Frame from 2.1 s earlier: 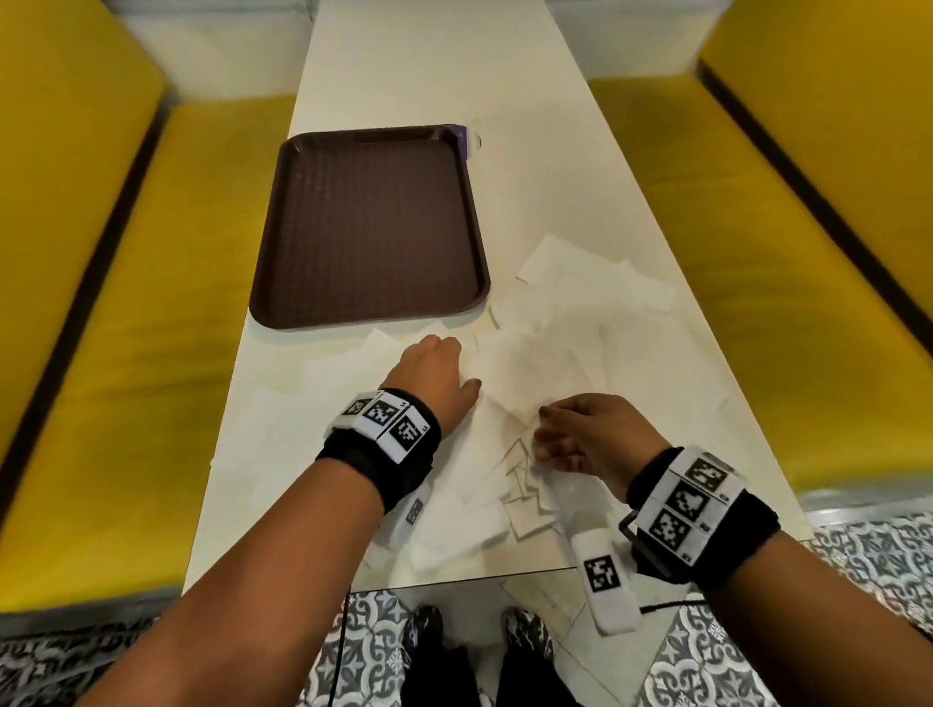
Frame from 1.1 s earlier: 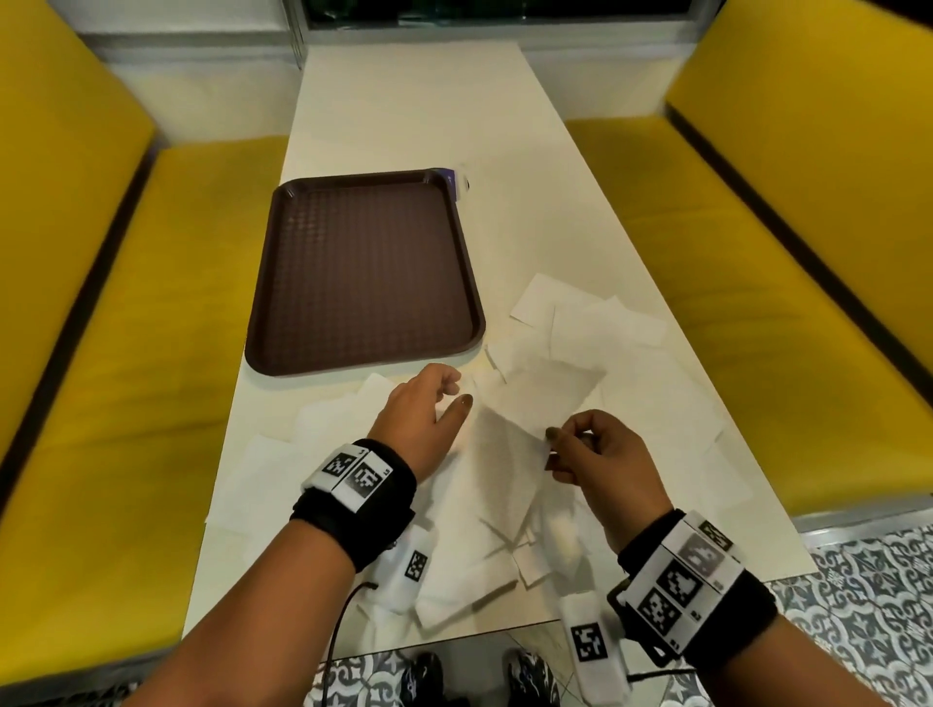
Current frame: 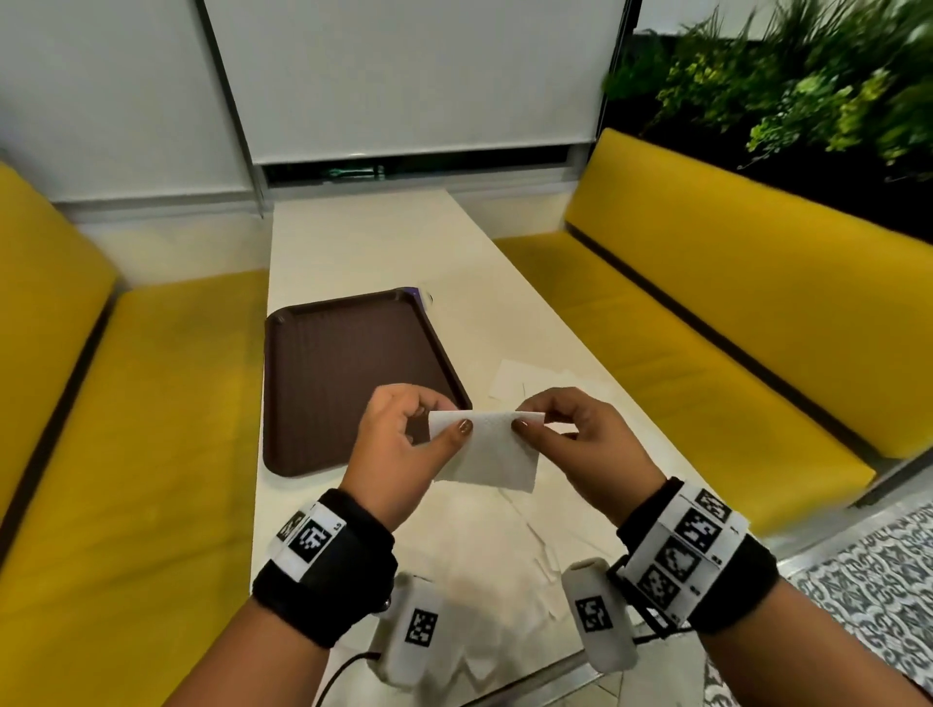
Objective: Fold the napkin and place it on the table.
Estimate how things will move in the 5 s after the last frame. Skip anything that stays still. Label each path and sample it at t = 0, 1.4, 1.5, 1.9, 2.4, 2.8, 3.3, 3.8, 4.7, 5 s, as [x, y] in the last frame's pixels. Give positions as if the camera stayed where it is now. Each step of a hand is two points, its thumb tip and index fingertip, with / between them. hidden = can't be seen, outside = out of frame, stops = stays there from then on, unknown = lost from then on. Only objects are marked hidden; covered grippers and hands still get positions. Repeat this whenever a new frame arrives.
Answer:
white paper napkin: [487, 448] [567, 349] [559, 347] [527, 314] [483, 340] [478, 346] stops
white paper napkin: hidden hidden hidden hidden hidden hidden [587, 429] [608, 456] [583, 395] [566, 397]
left hand: [461, 423]/[454, 416] [532, 317]/[532, 317] [523, 317]/[523, 318] [485, 338]/[465, 334] [462, 365]/[451, 360] [463, 363]/[453, 357] [567, 409]/[559, 408] [593, 451]/[575, 433] [570, 384]/[559, 382] [530, 378]/[491, 355]
right hand: [519, 418]/[521, 422] [581, 353]/[585, 353] [579, 358]/[587, 356] [544, 327]/[551, 324] [499, 345]/[505, 341] [497, 343]/[510, 348] [574, 393]/[576, 390] [595, 437]/[591, 422] [606, 380]/[599, 369] [583, 374]/[582, 357]

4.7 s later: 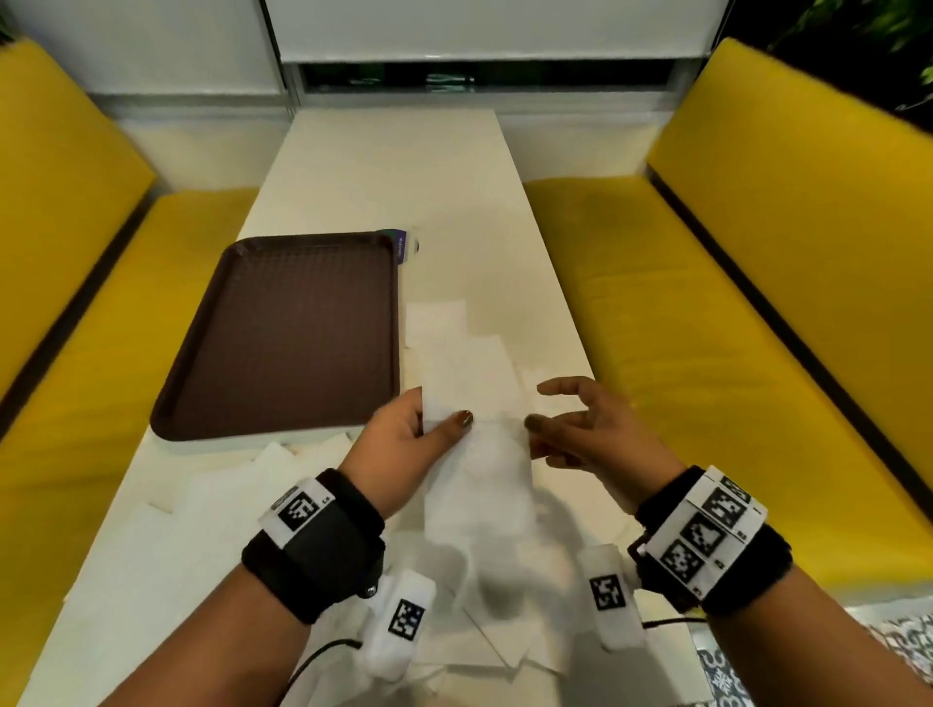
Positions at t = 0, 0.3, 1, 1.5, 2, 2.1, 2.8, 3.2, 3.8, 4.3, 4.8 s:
white paper napkin: [475, 434] [447, 434] [437, 421] [442, 410] [439, 379] [439, 373] [442, 301] [435, 318] stops
white paper napkin: hidden hidden hidden hidden hidden hidden hidden hidden hidden [475, 499] [462, 485]
left hand: [464, 413]/[467, 401] [421, 391]/[387, 349] [409, 382]/[399, 382] [427, 361]/[428, 361] [417, 356]/[417, 343] [420, 360]/[419, 347] [378, 333]/[380, 331] [374, 342]/[375, 338] [426, 394]/[427, 396] [483, 489]/[469, 460] [475, 446]/[453, 453]
right hand: [525, 415]/[538, 390] [495, 400]/[495, 377] [476, 379]/[477, 385] [455, 364]/[453, 367] [483, 344]/[478, 343] [483, 338]/[479, 337] [471, 305]/[473, 310] [462, 318]/[466, 328] [461, 359]/[478, 362] [488, 524]/[500, 508] [484, 496]/[502, 475]

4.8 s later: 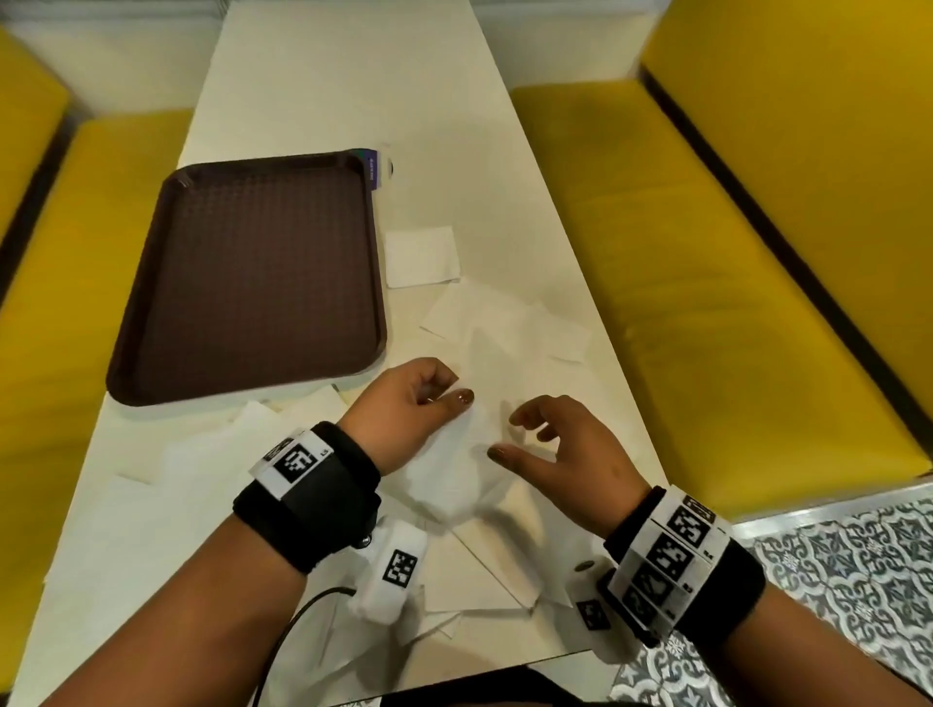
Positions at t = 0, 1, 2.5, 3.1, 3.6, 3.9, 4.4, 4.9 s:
white paper napkin: [466, 434] [415, 408] [420, 402] [409, 372] [407, 301] [417, 234] [419, 252] [421, 255]
left hand: [478, 393]/[454, 402] [380, 364]/[393, 349] [381, 362]/[399, 348] [363, 308]/[372, 309] [378, 296]/[376, 293] [343, 273]/[340, 263] [326, 288]/[327, 278] [344, 293]/[349, 286]
right hand: [491, 445]/[508, 421] [463, 339]/[455, 369] [416, 335]/[423, 341] [447, 315]/[441, 320] [449, 319]/[452, 324] [455, 251]/[459, 253] [447, 259]/[455, 258] [460, 261]/[476, 266]

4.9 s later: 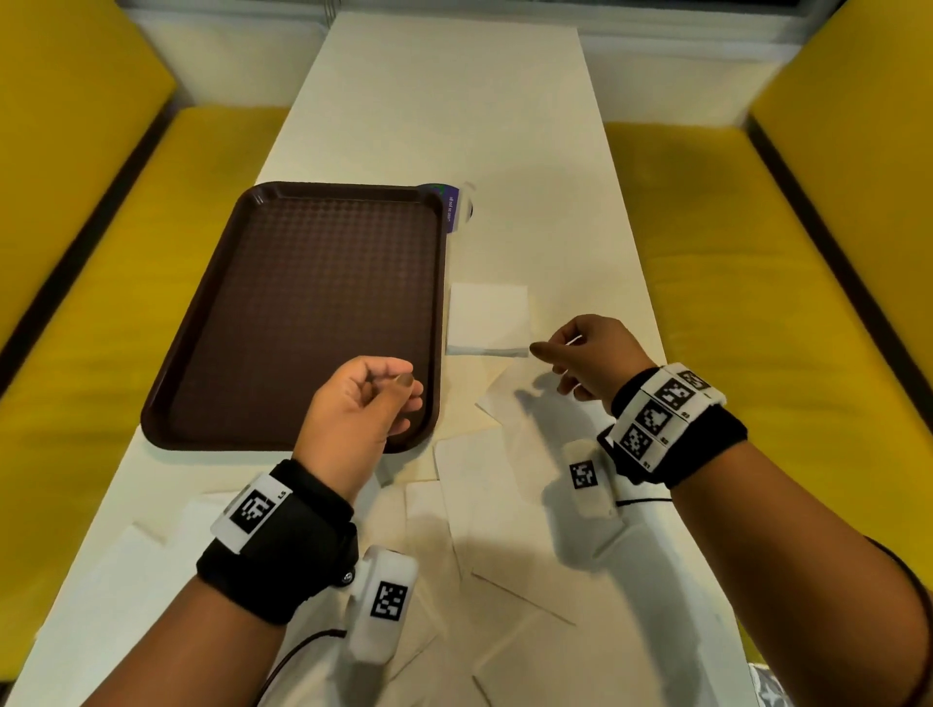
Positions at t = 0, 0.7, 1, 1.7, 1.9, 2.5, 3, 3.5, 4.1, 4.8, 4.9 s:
white paper napkin: hidden [554, 523] [554, 523] [578, 502] [570, 526] [485, 552] [420, 556] [409, 550] [402, 524] [433, 566] [433, 566]
left hand: [402, 374]/[410, 368] [532, 481]/[498, 459] [531, 483]/[510, 470] [528, 472]/[507, 451] [538, 464]/[526, 449] [471, 515]/[463, 443] [381, 500]/[366, 502] [365, 498]/[390, 483] [360, 465]/[387, 471] [399, 498]/[424, 487] [404, 495]/[424, 484]
right hand: [535, 344]/[552, 351] [578, 522]/[603, 533] [575, 525]/[605, 510] [602, 493]/[607, 514] [612, 492]/[614, 510] [541, 502]/[543, 486] [480, 496]/[479, 504] [482, 470]/[479, 481] [459, 511]/[479, 547] [461, 490]/[461, 496] [463, 490]/[463, 497]

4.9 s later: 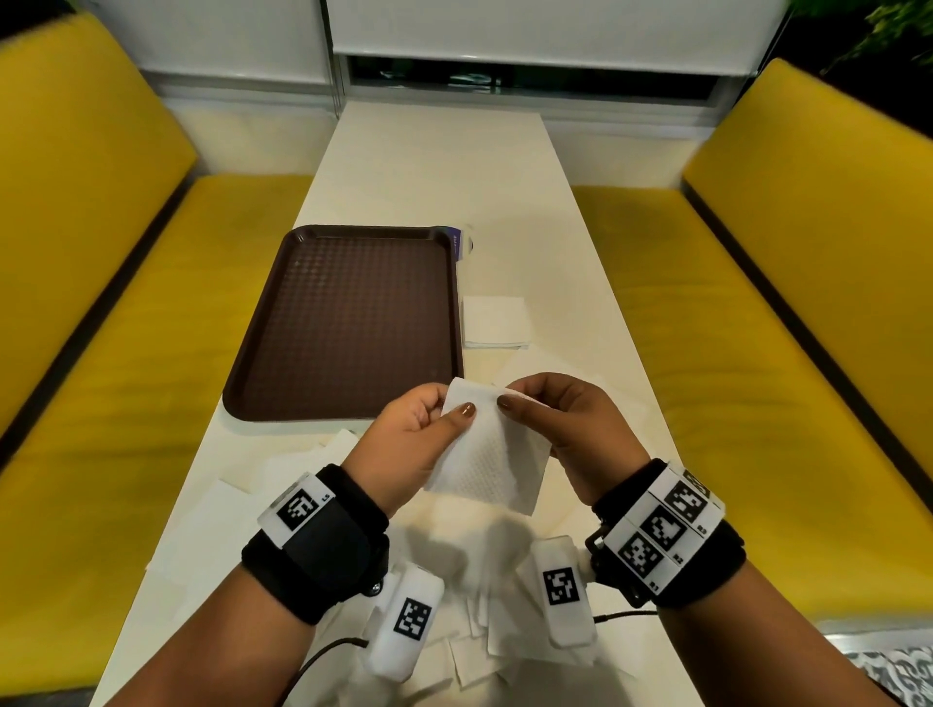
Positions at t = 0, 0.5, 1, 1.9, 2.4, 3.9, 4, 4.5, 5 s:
white paper napkin: [491, 445] [497, 446] [498, 418] [503, 311] [496, 313] stops
white paper napkin: hidden hidden hidden hidden hidden [537, 493] [537, 493] [524, 471] [492, 434]
left hand: [466, 404]/[476, 403] [477, 386]/[484, 391] [464, 350]/[486, 361] [463, 329]/[458, 323] [451, 345]/[449, 340] [525, 486]/[505, 440] [524, 485]/[509, 450] [508, 420]/[500, 409] [469, 430]/[453, 405]
right hand: [506, 400]/[505, 406] [503, 391]/[500, 402] [540, 380]/[532, 380] [533, 333]/[539, 334] [520, 322]/[525, 323] [557, 490]/[566, 459] [557, 491]/[567, 463] [551, 464]/[563, 459] [537, 407]/[547, 399]

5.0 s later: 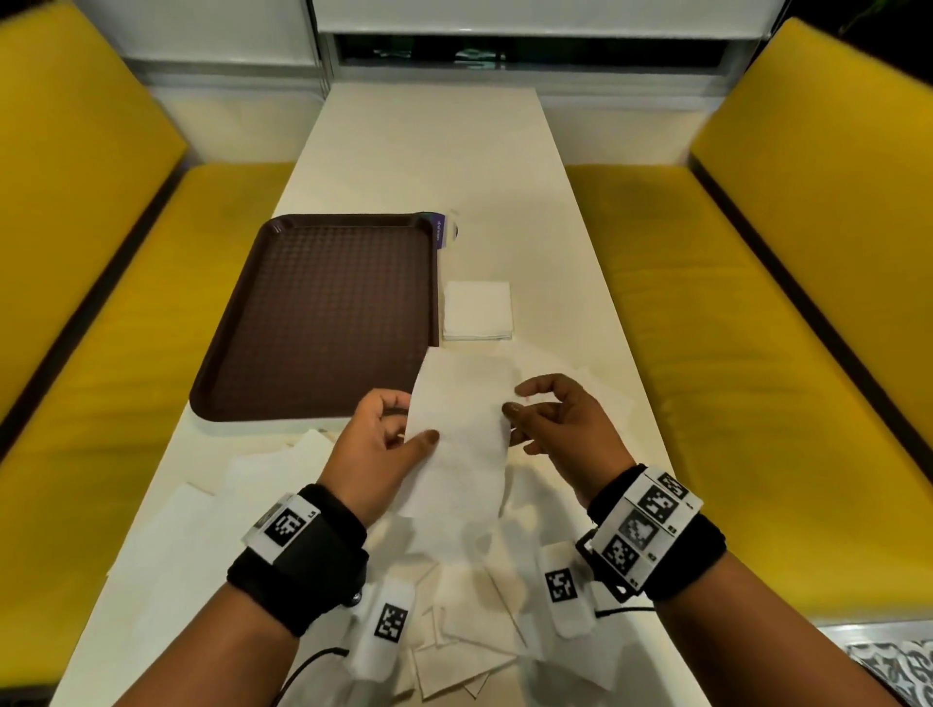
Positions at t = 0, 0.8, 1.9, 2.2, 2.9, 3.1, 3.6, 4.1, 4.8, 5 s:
white paper napkin: [458, 434] [442, 462] [436, 440] [437, 436] [459, 459] [449, 468] [451, 463] [472, 429] [471, 329] [486, 286]
left hand: [433, 431]/[417, 404] [425, 430]/[405, 417] [400, 399]/[422, 404] [402, 393]/[421, 411] [438, 420]/[444, 411] [436, 399]/[439, 400] [438, 395]/[441, 397] [437, 376]/[443, 373] [446, 343]/[445, 335] [433, 329]/[426, 320]
right hand: [506, 405]/[517, 396] [470, 410]/[473, 417] [465, 436]/[471, 438] [466, 430]/[469, 441] [465, 405]/[467, 408] [460, 408]/[458, 412] [492, 404]/[490, 410] [523, 383]/[521, 387] [507, 345]/[508, 346] [513, 304]/[518, 305]

